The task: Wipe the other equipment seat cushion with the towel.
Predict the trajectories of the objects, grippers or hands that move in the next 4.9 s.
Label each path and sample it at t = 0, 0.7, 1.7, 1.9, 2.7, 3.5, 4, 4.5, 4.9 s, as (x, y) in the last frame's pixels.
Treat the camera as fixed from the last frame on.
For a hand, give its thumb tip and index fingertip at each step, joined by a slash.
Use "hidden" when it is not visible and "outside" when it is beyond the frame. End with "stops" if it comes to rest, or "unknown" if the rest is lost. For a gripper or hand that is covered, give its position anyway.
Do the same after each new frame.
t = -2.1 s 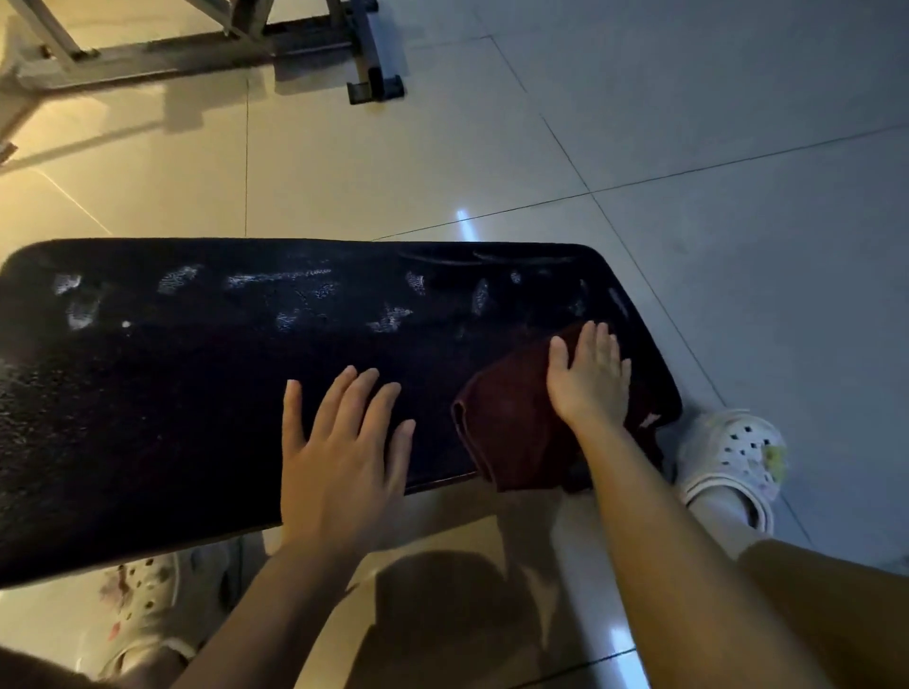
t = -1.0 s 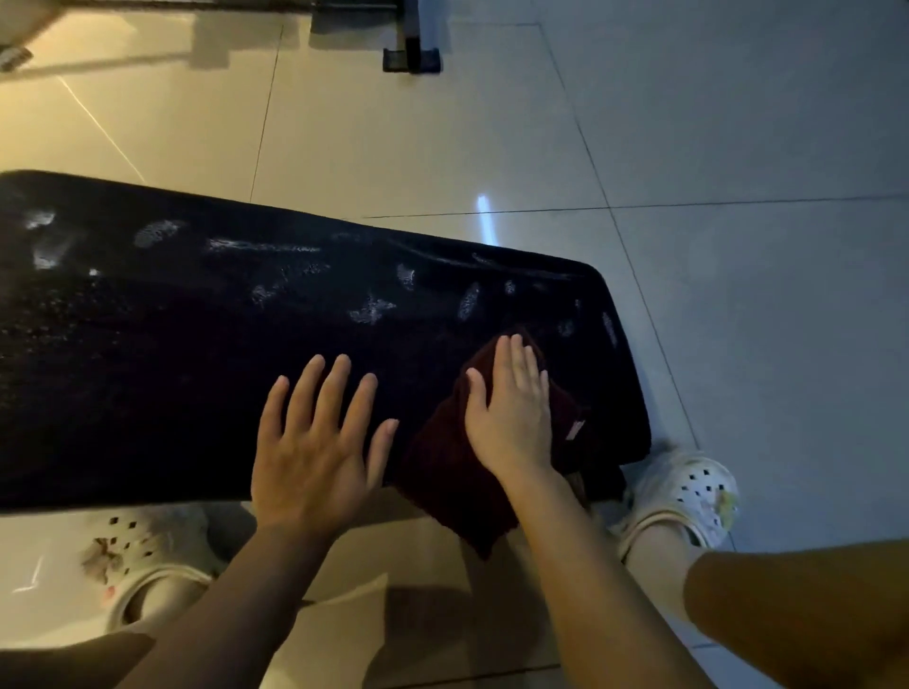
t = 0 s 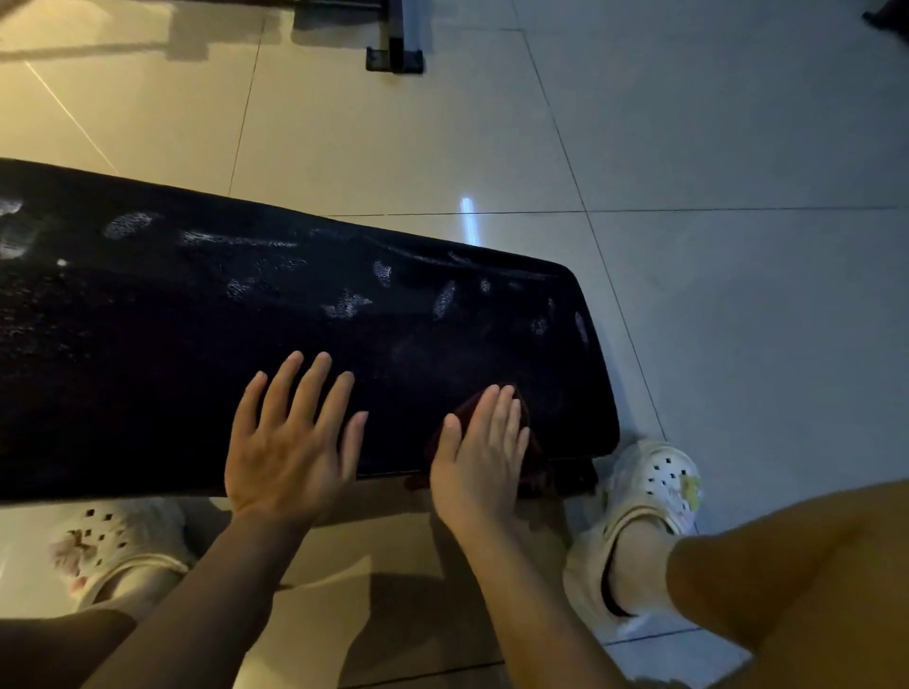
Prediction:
dark red towel: (476, 433) (501, 434) (515, 427) (546, 444) (471, 507) (372, 504) (236, 428) (142, 413) (110, 403)
left hand: (351, 402)/(329, 367) (353, 403)/(330, 367) (351, 403)/(330, 370) (350, 405)/(328, 370) (451, 493)/(434, 428) (254, 495)/(250, 494) (103, 324)/(43, 267) outside outside
right hand: (461, 413)/(505, 380) (476, 400)/(517, 370) (505, 376)/(539, 344) (559, 383)/(594, 368) (491, 423)/(472, 385) (502, 457)/(501, 431) (335, 376)/(366, 320) (11, 415)/(29, 323) outside

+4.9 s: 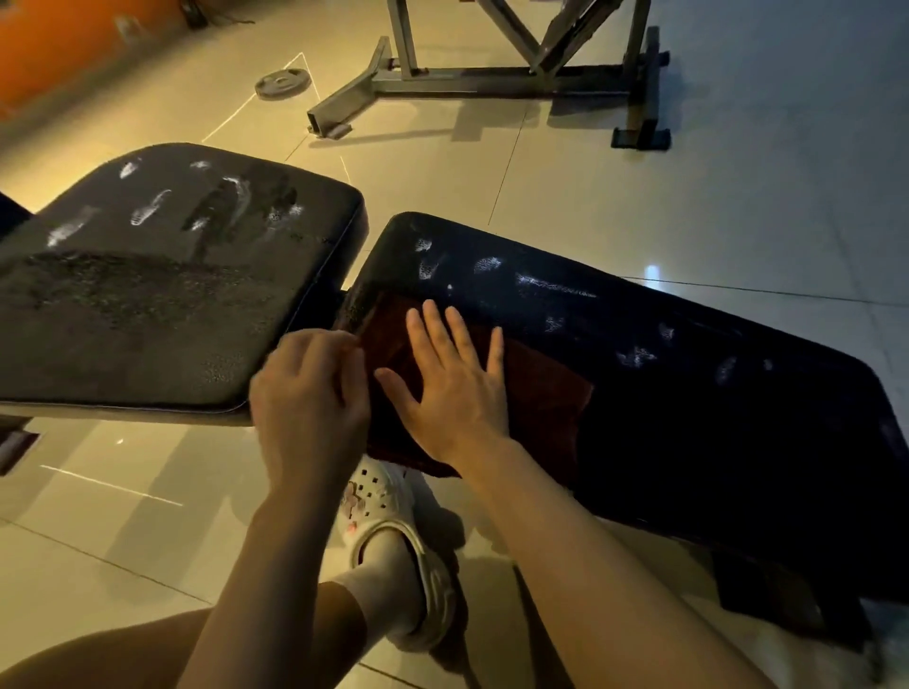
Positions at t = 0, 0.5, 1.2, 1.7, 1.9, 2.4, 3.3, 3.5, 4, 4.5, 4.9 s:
dark red towel: (469, 395) (716, 475) (837, 505) (616, 456) (597, 451) (748, 497) (571, 441) (696, 500) (595, 492) (546, 489) (543, 472)
left hand: (351, 350)/(351, 343) (609, 433)/(599, 417) (666, 458)/(644, 437) (533, 454)/(515, 432) (492, 430)/(480, 403) (507, 446)/(486, 401) (425, 403)/(419, 373) (457, 433)/(455, 408) (461, 494)/(483, 453) (510, 458)/(545, 438) (495, 471)/(547, 435)
right hand: (381, 366)/(414, 307) (704, 447)/(728, 397) (858, 487)/(900, 467) (524, 450)/(527, 386) (517, 451)/(519, 386) (741, 471)/(757, 425) (549, 435)/(566, 379) (687, 489)/(708, 442) (499, 466)/(518, 401) (602, 473)/(663, 473) (630, 482)/(681, 495)

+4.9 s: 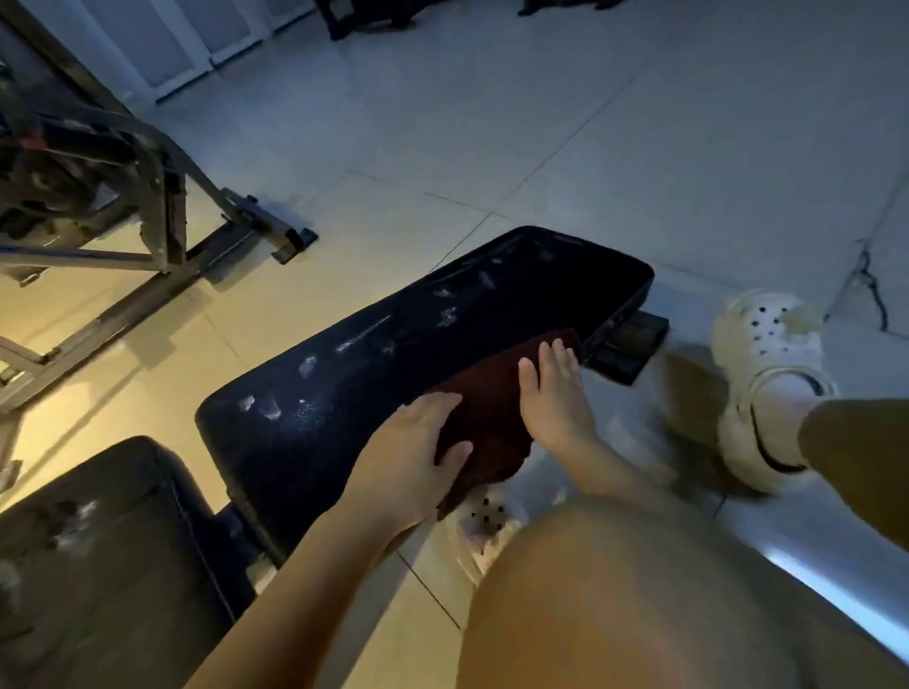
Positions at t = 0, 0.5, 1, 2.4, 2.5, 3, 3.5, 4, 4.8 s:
dark red towel: (490, 412) (524, 382) (548, 362) (545, 368) (548, 374) (555, 367) (542, 383) (543, 366) (562, 356)
left hand: (471, 433)/(465, 384) (522, 400)/(500, 385) (553, 358)/(553, 319) (551, 353)/(555, 319) (554, 352)/(557, 320) (550, 354)/(555, 322) (549, 346)/(553, 325) (546, 322)/(551, 302) (552, 324)/(554, 303)
right hand: (525, 360)/(547, 341) (543, 358)/(586, 347) (586, 327)/(611, 325) (604, 322)/(610, 323) (587, 341)/(590, 336) (612, 314)/(612, 319) (582, 348)/(584, 343) (573, 341)/(592, 335) (602, 291)/(633, 303)

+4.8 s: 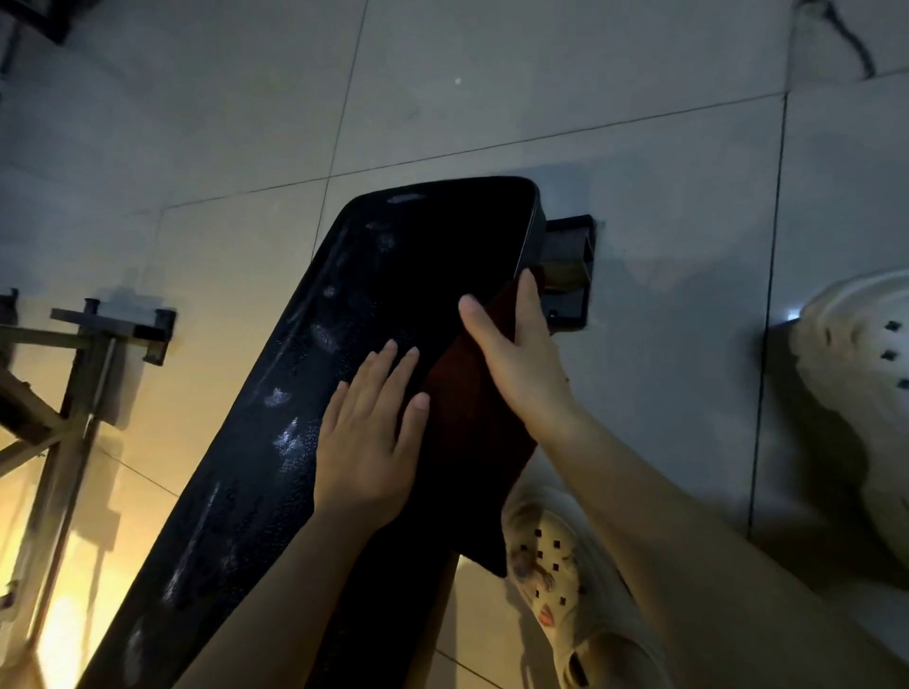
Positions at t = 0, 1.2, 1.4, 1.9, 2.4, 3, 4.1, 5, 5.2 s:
dark red towel: (466, 419) (459, 420) (465, 410) (466, 409) (463, 411) (465, 416) (460, 402) (449, 528) (433, 566)
left hand: (421, 396)/(415, 343) (418, 395)/(412, 343) (419, 392)/(414, 342) (423, 392)/(416, 343) (425, 393)/(416, 343) (427, 393)/(416, 344) (426, 392)/(414, 342) (399, 516)/(372, 433) (391, 551)/(347, 468)
right hand: (467, 294)/(526, 262) (485, 360)/(524, 318) (512, 284)/(536, 262) (488, 277)/(529, 257) (475, 297)/(521, 275) (467, 318)/(517, 291) (470, 348)/(512, 299) (443, 539)/(476, 439) (436, 588)/(458, 478)

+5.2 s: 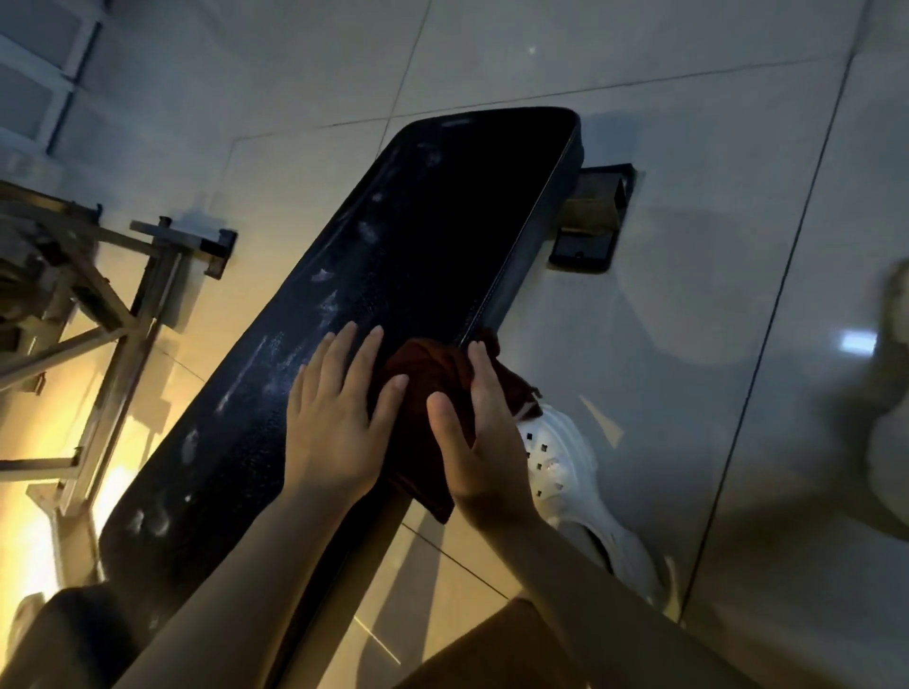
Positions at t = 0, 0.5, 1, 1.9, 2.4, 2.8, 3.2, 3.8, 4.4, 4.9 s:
dark red towel: (433, 398) (447, 389) (443, 392) (449, 375) (517, 261) (536, 219) (504, 279) (570, 174) (504, 285) (559, 179)
left hand: (401, 376)/(375, 319) (396, 374)/(378, 351) (396, 373)/(382, 352) (395, 371)/(384, 353) (371, 367)/(379, 345) (385, 369)/(384, 345) (414, 310)/(408, 282) (412, 312)/(412, 283) (404, 317)/(407, 293) (403, 306)/(410, 290)
right hand: (432, 394)/(465, 339) (475, 286)/(519, 250) (467, 280)/(514, 256) (482, 366)/(522, 324) (474, 240)/(535, 204) (503, 213)/(556, 187) (436, 286)/(509, 243) (524, 157)/(582, 128) (438, 281)/(511, 248) (519, 165)/(579, 139)

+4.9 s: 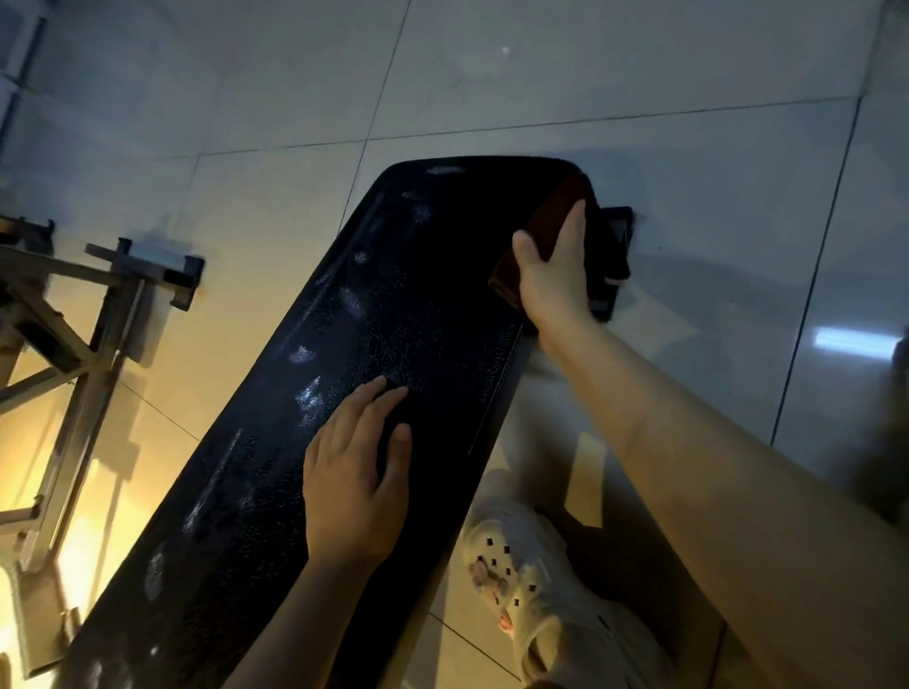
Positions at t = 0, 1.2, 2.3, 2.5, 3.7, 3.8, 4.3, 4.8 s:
dark red towel: (561, 244) (573, 228) (525, 256) (522, 266) (458, 344) (437, 381) outside outside
left hand: (398, 419)/(403, 383) (394, 420)/(404, 384) (338, 606)/(334, 561) (345, 601)/(330, 553) (339, 619)/(326, 561) (320, 653)/(315, 592) outside outside
right hand: (517, 232)/(580, 200) (514, 225)/(569, 181) (438, 242)/(451, 191) (444, 258)/(463, 209) (392, 366)/(398, 312) (362, 422)/(366, 359) outside outside

